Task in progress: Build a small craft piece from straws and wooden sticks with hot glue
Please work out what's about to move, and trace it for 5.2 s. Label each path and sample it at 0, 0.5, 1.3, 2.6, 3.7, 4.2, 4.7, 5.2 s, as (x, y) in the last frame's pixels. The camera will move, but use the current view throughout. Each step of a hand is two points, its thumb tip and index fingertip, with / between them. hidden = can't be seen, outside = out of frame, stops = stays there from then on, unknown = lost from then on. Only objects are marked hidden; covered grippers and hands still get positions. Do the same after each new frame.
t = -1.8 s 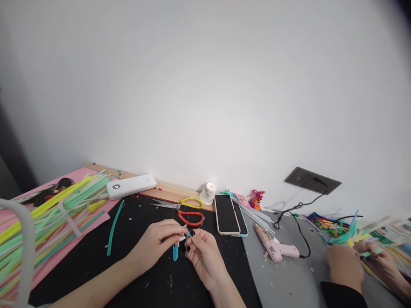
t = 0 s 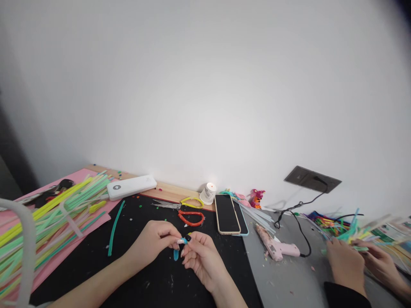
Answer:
small blue and white pipe cleaner piece: (183, 241) (184, 238) (180, 222) (181, 227) hidden hidden hidden hidden
small yellow pipe cleaner piece: (189, 234) (192, 233) (196, 232) (198, 227) (182, 235) stops
left hand: (180, 237)/(180, 244) (184, 235)/(185, 241) (175, 221)/(177, 224) (179, 226)/(179, 230) (181, 239)/(185, 235) (185, 240)/(184, 235) (186, 241)/(183, 238) (184, 240)/(179, 235)
right hand: (189, 235)/(188, 243) (188, 234)/(187, 255) (199, 237)/(197, 233) (201, 227)/(198, 226) (186, 243)/(186, 235) (187, 242)/(187, 235) (188, 236)/(187, 235) (187, 235)/(184, 232)

